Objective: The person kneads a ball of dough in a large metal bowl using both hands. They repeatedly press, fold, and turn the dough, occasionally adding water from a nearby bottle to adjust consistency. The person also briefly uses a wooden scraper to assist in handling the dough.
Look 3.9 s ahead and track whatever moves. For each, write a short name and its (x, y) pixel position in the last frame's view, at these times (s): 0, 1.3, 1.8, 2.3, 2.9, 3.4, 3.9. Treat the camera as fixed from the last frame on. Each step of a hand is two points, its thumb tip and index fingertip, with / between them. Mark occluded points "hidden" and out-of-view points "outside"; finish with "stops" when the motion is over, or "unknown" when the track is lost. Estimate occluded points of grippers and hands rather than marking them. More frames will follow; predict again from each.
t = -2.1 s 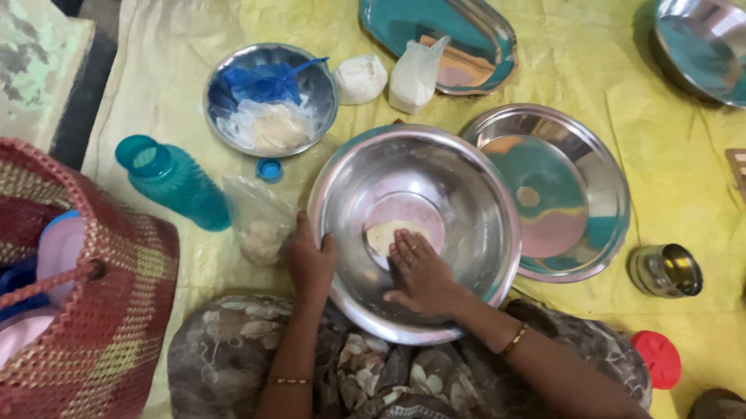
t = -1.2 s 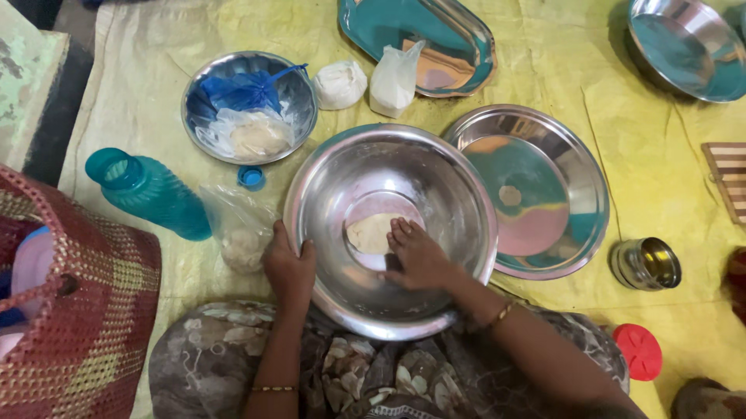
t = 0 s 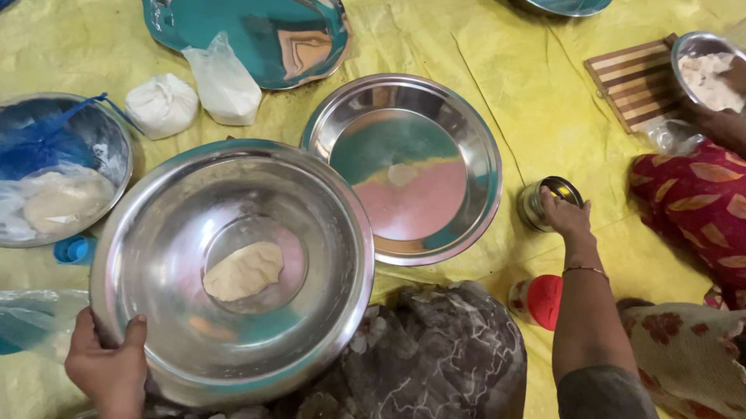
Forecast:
ball of pale dough: (244, 271) (244, 271) (231, 256) (253, 287) (239, 236) (255, 280) (255, 209)
large steel mixing bowl: (232, 275) (246, 281) (260, 279) stops
left hand: (143, 320)/(113, 314) (137, 326)/(90, 309) (156, 323)/(101, 302) stops
right hand: (541, 188)/(550, 194) (296, 323)/(279, 291) (209, 277)/(216, 245) (272, 358)/(237, 320) (241, 237)/(239, 216) (282, 320)/(259, 296) (238, 219)/(261, 188)

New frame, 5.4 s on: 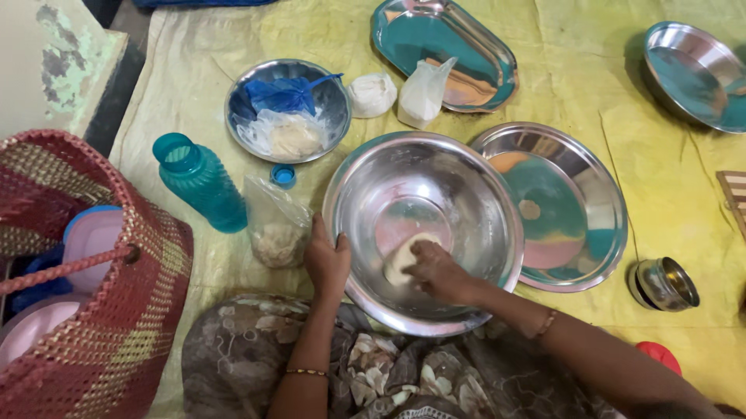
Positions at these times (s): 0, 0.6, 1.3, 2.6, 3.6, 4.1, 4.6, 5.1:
ball of pale dough: (408, 258) (394, 209) (399, 252) (402, 255) (394, 225) (404, 228) stops
large steel mixing bowl: (422, 233) (427, 237) (425, 235) (434, 246) (431, 242) (429, 240) (430, 234) (429, 233)
left hand: (344, 235)/(315, 213) (346, 237)/(318, 213) (346, 235)/(319, 212) (349, 234)/(322, 211) (349, 235)/(321, 209) (348, 233)/(320, 209) (349, 223)/(326, 196) (349, 222)/(326, 195)
right hand: (413, 288)/(398, 268) (398, 210)/(398, 198) (413, 276)/(402, 239) (413, 275)/(406, 240) (402, 237)/(396, 209) (400, 261)/(397, 223) (400, 268)/(394, 224) (390, 260)/(393, 219)

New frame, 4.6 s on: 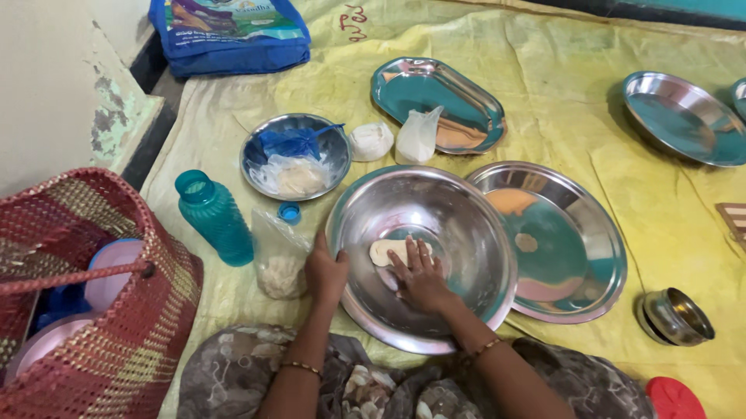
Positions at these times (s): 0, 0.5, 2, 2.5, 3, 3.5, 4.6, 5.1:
ball of pale dough: (396, 253) (398, 251) (417, 230) (412, 222) (415, 241) (436, 272) (454, 260) (460, 277)
left hand: (344, 252)/(322, 227) (344, 251)/(323, 227) (423, 224)/(410, 227) (396, 230)/(400, 229) (416, 238)/(411, 226) (431, 247)/(433, 250) (446, 241)/(450, 248) (455, 249)/(454, 232)
right hand: (398, 297)/(390, 253) (387, 289)/(389, 248) (429, 220)/(431, 213) (427, 223)/(430, 199) (427, 252)/(441, 225) (453, 241)/(435, 250) (456, 259)/(466, 251) (501, 245)/(467, 224)

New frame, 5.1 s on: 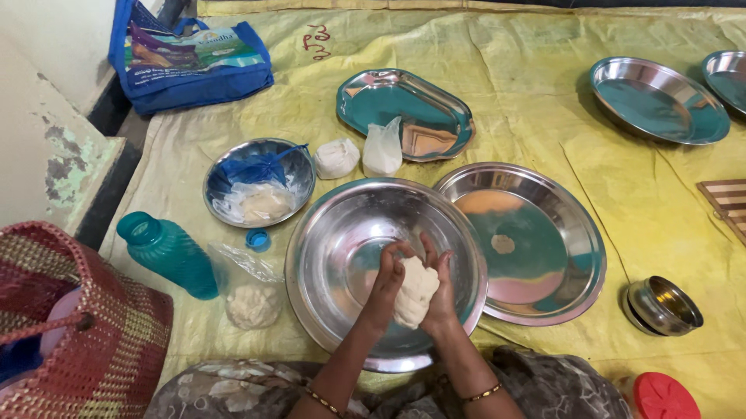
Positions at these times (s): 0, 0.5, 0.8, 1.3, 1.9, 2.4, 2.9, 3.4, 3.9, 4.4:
ball of pale dough: (413, 291) (412, 268) (401, 281) (400, 267) (377, 266) (389, 264) (371, 272) (383, 246) (371, 274) (364, 257)
left hand: (400, 263)/(404, 246) (390, 269)/(389, 255) (378, 254)/(390, 266) (388, 257)/(374, 240) (349, 253)/(367, 243) (390, 246)/(390, 251) (336, 234)/(341, 239) (352, 235)/(359, 236) (352, 250)/(372, 253) (358, 232)/(353, 231)
right hand: (451, 254)/(419, 236) (414, 254)/(410, 251) (417, 252)/(404, 256) (434, 255)/(405, 251) (377, 267)/(396, 235) (405, 261)/(399, 262) (393, 267)/(385, 265) (399, 264)/(402, 242) (373, 274)/(388, 255) (371, 223)/(381, 204)

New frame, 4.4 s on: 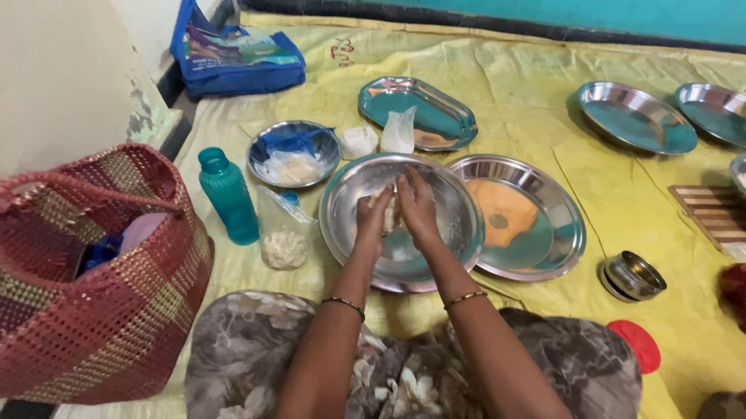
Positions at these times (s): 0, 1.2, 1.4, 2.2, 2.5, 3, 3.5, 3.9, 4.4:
ball of pale dough: (390, 211) (404, 208) (419, 186) (403, 217) (397, 216) (408, 233) (428, 223) (405, 217) (412, 222)
left hand: (388, 187)/(380, 192) (389, 184)/(395, 191) (393, 177)/(378, 179) (397, 190)/(407, 199) (398, 187)/(407, 181) (393, 195)/(403, 210) (398, 192)/(408, 190) (394, 207)/(397, 208) (405, 198)/(408, 205)
right hand: (402, 177)/(409, 166) (412, 175)/(409, 183) (431, 173)/(427, 178) (424, 180)/(415, 171) (420, 188)/(410, 185) (432, 194)/(418, 196) (436, 195)/(431, 199) (423, 203)/(423, 206) (423, 204)/(416, 212)

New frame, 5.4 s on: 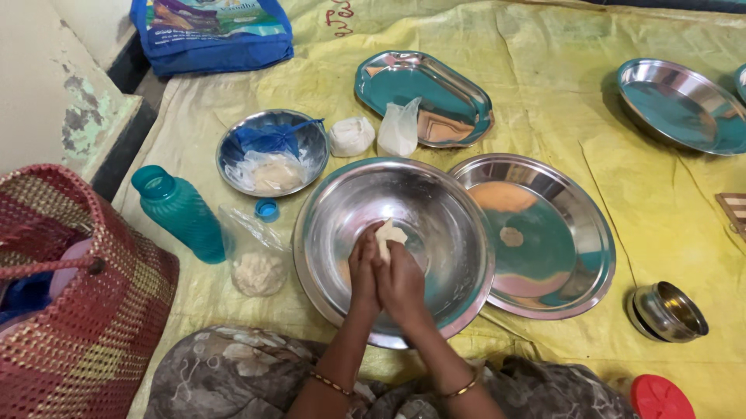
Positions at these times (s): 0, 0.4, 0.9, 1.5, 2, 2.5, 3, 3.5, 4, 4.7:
ball of pale dough: (389, 242) (396, 261) (412, 277) (419, 254) (395, 268) (394, 267) (402, 277) (433, 245) (372, 230) (400, 279)
left hand: (371, 233)/(382, 223) (384, 244)/(399, 243) (398, 252)/(413, 248) (419, 243)/(418, 247) (366, 222)/(377, 226) (367, 242)/(401, 230) (385, 242)/(402, 251) (382, 239)/(388, 228) (390, 238)/(369, 204) (404, 300)/(408, 264)
right hand: (378, 255)/(388, 241) (398, 244)/(403, 219) (433, 233)/(405, 222) (438, 231)/(422, 235) (425, 235)/(395, 238) (415, 240)/(423, 212) (419, 233)/(428, 209) (462, 222)/(426, 220) (384, 266)/(389, 256) (360, 295)/(366, 258)

